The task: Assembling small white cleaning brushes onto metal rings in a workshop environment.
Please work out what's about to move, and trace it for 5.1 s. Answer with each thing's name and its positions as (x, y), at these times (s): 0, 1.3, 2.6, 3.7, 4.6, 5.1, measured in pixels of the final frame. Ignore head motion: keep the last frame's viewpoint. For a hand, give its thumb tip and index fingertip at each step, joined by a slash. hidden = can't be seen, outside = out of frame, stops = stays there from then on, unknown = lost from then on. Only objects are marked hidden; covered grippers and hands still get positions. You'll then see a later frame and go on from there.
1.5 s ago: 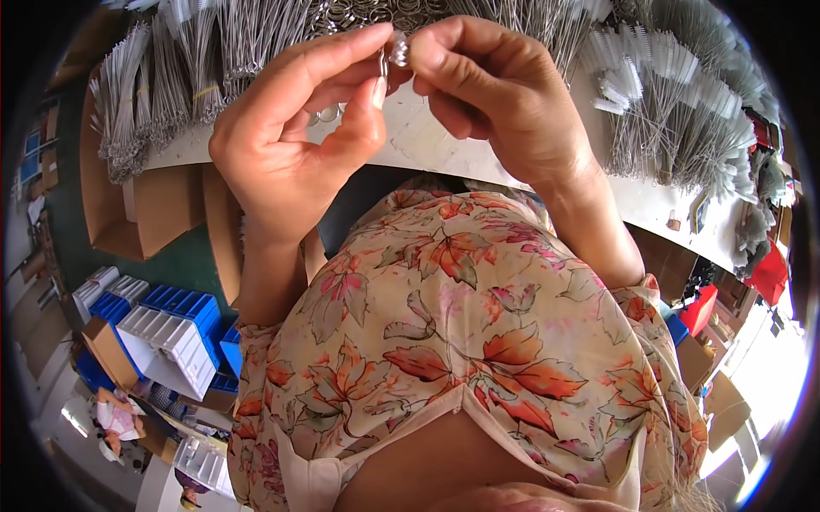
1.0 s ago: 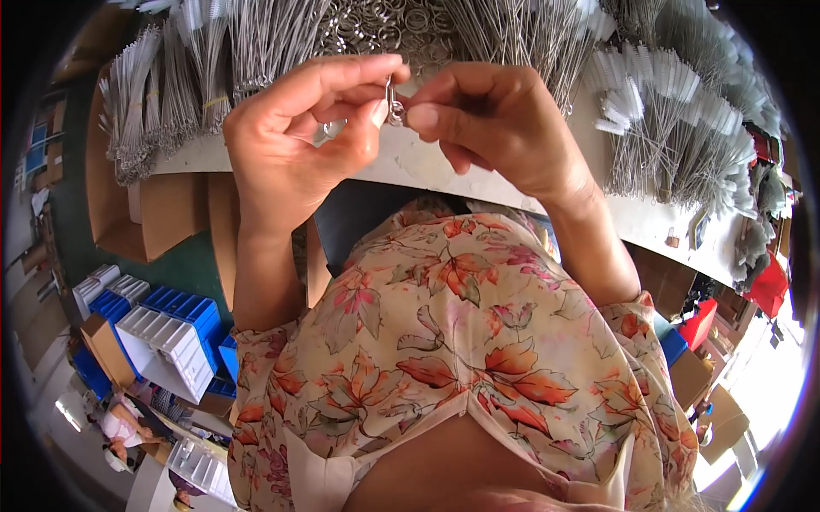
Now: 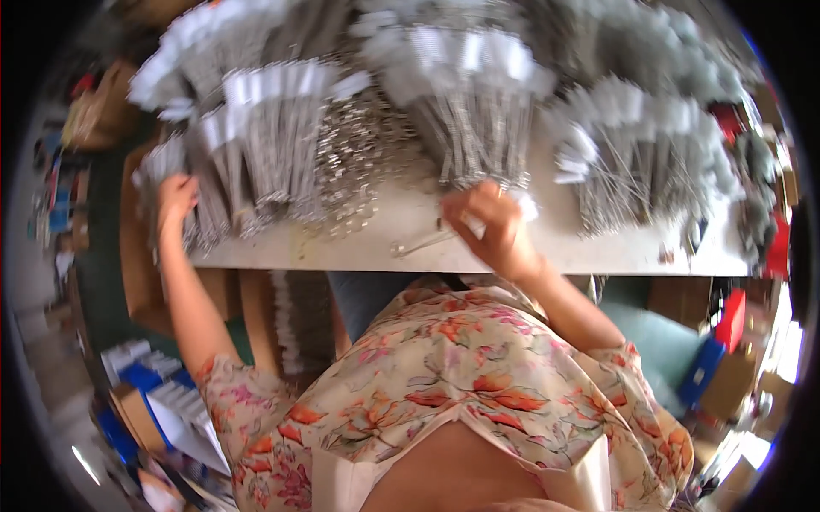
metal ring with white brushes: (461, 228) (461, 228) (461, 228) (461, 228) (437, 237) (426, 242)
bunch of white wire brushes: hidden hidden (723, 135) (466, 230) (468, 261) (506, 240)
left hand: (195, 178)/(194, 186) (246, 135)/(237, 140) (285, 160)/(311, 152) (488, 166)/(484, 152) (470, 269)/(458, 243) (400, 247)/(395, 246)
right hand: (452, 219)/(449, 208) (599, 182)/(603, 171) (727, 124)/(718, 110) (526, 135)/(495, 141) (478, 251)/(479, 270) (466, 250)/(466, 246)

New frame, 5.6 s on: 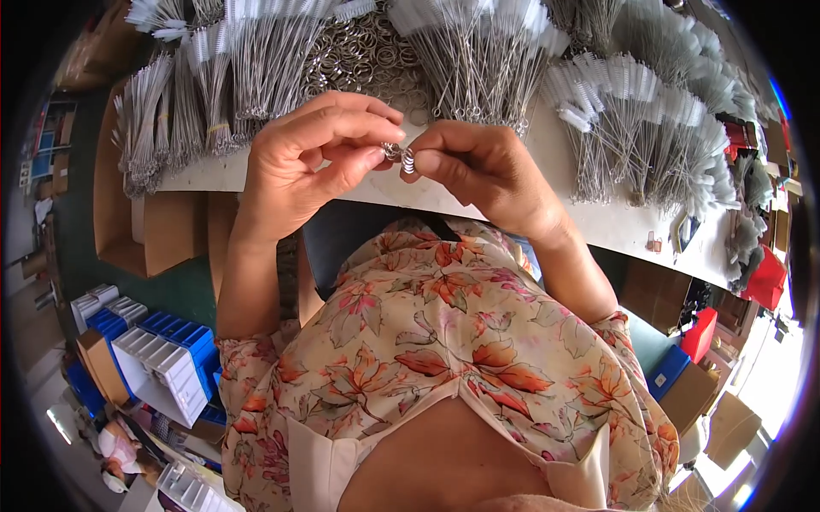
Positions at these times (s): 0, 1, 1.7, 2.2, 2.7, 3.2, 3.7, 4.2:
metal ring with white brushes: (391, 151) (406, 96) (400, 95) (345, 132) (300, 215) (203, 254) (269, 264) hidden
bunch of white wire brushes: (410, 160) (446, 143) (434, 141) (346, 165) (296, 261) (194, 284) (262, 268) hidden
left hand: (372, 151)/(394, 133) (369, 94)/(406, 44) (368, 93)/(394, 42) (292, 116)/(317, 109) (245, 221)/(256, 203) (152, 260)/(163, 241) (294, 239)/(294, 237) (304, 177)/(304, 174)
right hand: (418, 165)/(412, 172) (443, 110)/(437, 99) (443, 85)/(426, 71) (368, 143)/(362, 129) (285, 215)/(279, 205) (226, 223)/(225, 209) (280, 197)/(282, 196) (294, 200)/(293, 200)

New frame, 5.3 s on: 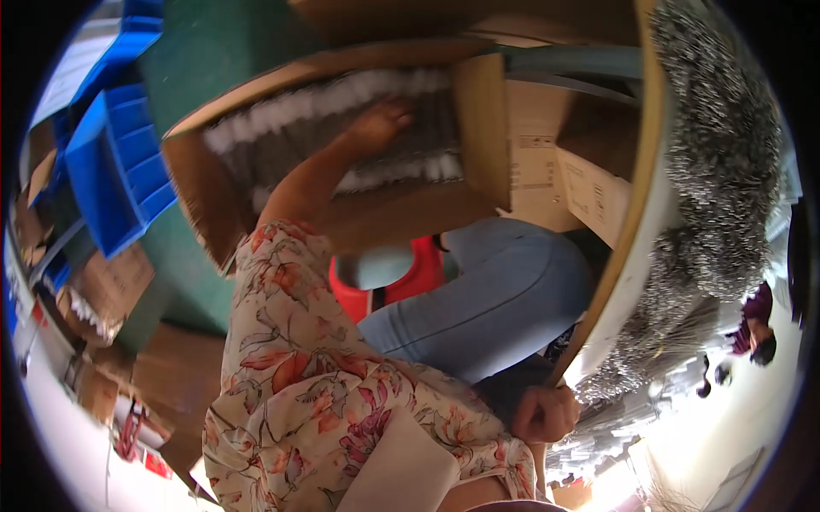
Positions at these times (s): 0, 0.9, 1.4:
left hand: (396, 134)/(408, 117) (255, 159)/(238, 156) (283, 155)/(272, 155)

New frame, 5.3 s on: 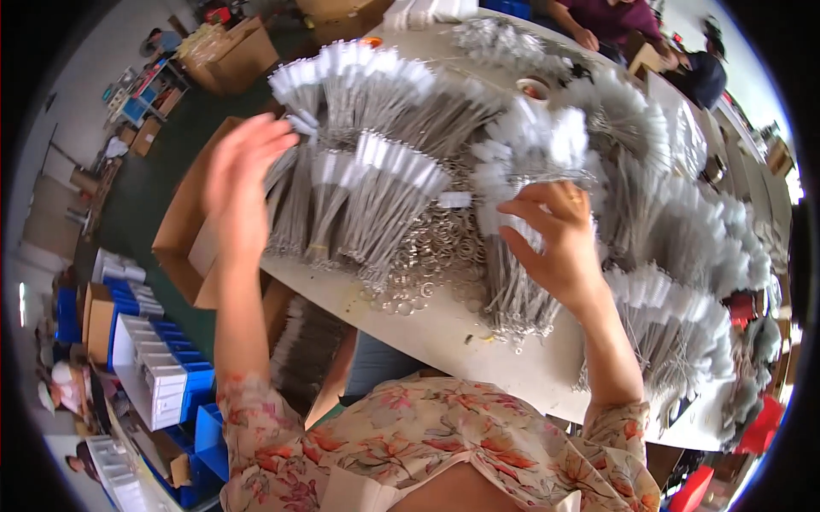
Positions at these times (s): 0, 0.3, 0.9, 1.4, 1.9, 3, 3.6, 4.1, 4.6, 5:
bunch of white wire brushes: hidden hidden (552, 91) (578, 95) (605, 131) (529, 136) (674, 155) (652, 198) (682, 195) (706, 230)
left hand: (254, 143)/(266, 119) (308, 117)/(288, 111) (344, 116)/(341, 123) (394, 53)/(398, 57) (386, 81)/(384, 83) (316, 40)/(323, 37) (278, 199)/(274, 203) (275, 188)/(274, 194) (335, 194)/(351, 199) (328, 235)/(339, 241)
right hand: (520, 228)/(522, 207) (491, 199)/(490, 195) (546, 107)/(546, 101) (578, 100)/(577, 101) (590, 141)/(586, 139) (522, 144)/(522, 143) (667, 129)/(660, 117) (644, 199)/(648, 198) (685, 184)/(687, 180) (702, 240)/(713, 246)

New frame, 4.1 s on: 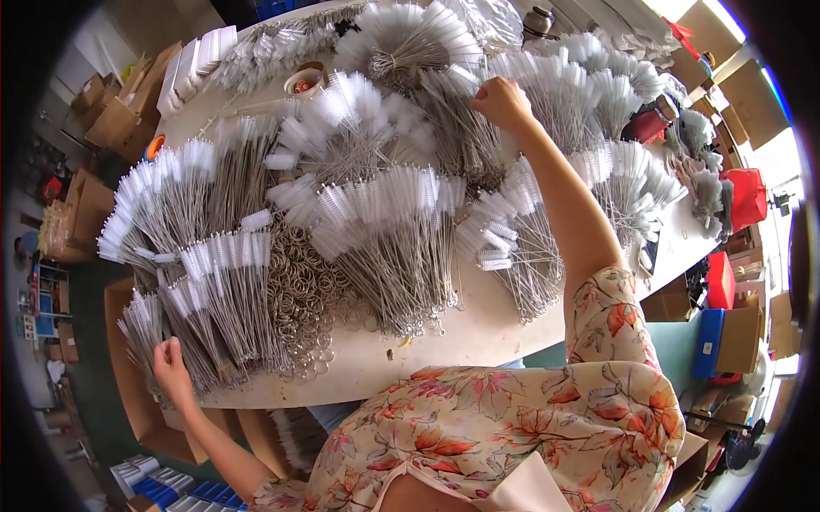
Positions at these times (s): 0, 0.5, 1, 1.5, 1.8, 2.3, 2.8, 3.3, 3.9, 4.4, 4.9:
bunch of white wire brushes: (484, 96) (513, 72) (567, 83) (487, 66) (309, 290) (380, 320) (408, 402) (451, 343) (404, 375) (421, 347) (347, 373)
metal ring: hidden hidden hidden hidden hidden hidden hidden (338, 319) (348, 371) (342, 386) (331, 376)
left hand: (170, 339)/(173, 342) (198, 326)/(214, 317) (223, 356)/(234, 352) (311, 287)/(300, 263) (317, 290)/(299, 283) (349, 378)/(255, 311) (392, 409)/(380, 401) (343, 331)/(335, 330) (333, 374)/(329, 367) (330, 400)/(334, 377) (319, 396)/(303, 379)
right hand: (476, 103)/(480, 99) (510, 60)/(511, 55) (568, 94)/(583, 92) (479, 68)/(449, 73) (331, 288)/(311, 272) (366, 330)/(357, 334) (409, 398)/(404, 399) (405, 356)/(401, 350) (361, 403)/(355, 397) (364, 398)/(352, 397) (337, 393)/(332, 391)

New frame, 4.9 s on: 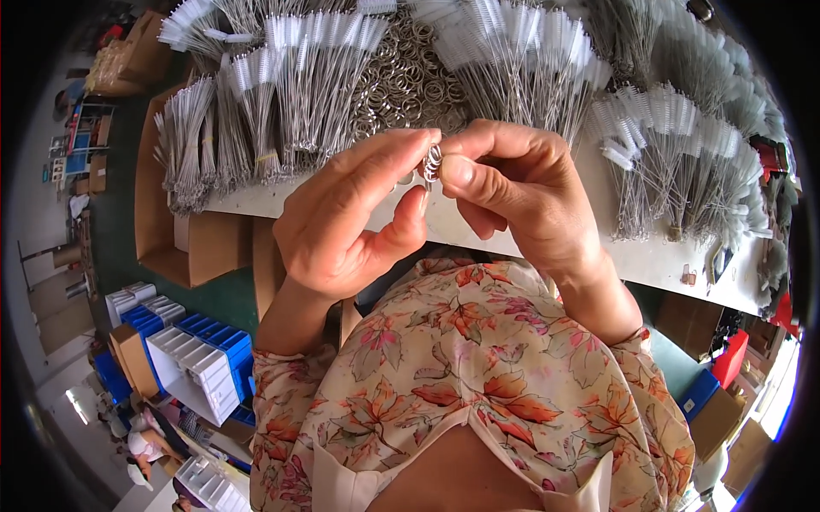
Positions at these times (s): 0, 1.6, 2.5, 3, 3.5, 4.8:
bunch of white wire brushes: (448, 173) (466, 208) (496, 211) stops
metal ring: (428, 166) (429, 185) (413, 206) stops
few white wire brushes: hidden hidden hidden (575, 69) (698, 97) (767, 185)
few thin white wire brushes: hidden hidden hidden (218, 70) (202, 132) (163, 89)
left hand: (408, 179)/(408, 130) (415, 196)/(417, 142) (327, 74)/(314, 77) (220, 68)/(223, 66) (214, 130)/(213, 134) (167, 109)/(178, 100)
right hand: (457, 164)/(438, 170) (463, 195)/(457, 175) (457, 208)/(447, 201) (572, 70)/(574, 71) (695, 123)/(689, 115) (761, 192)/(758, 189)

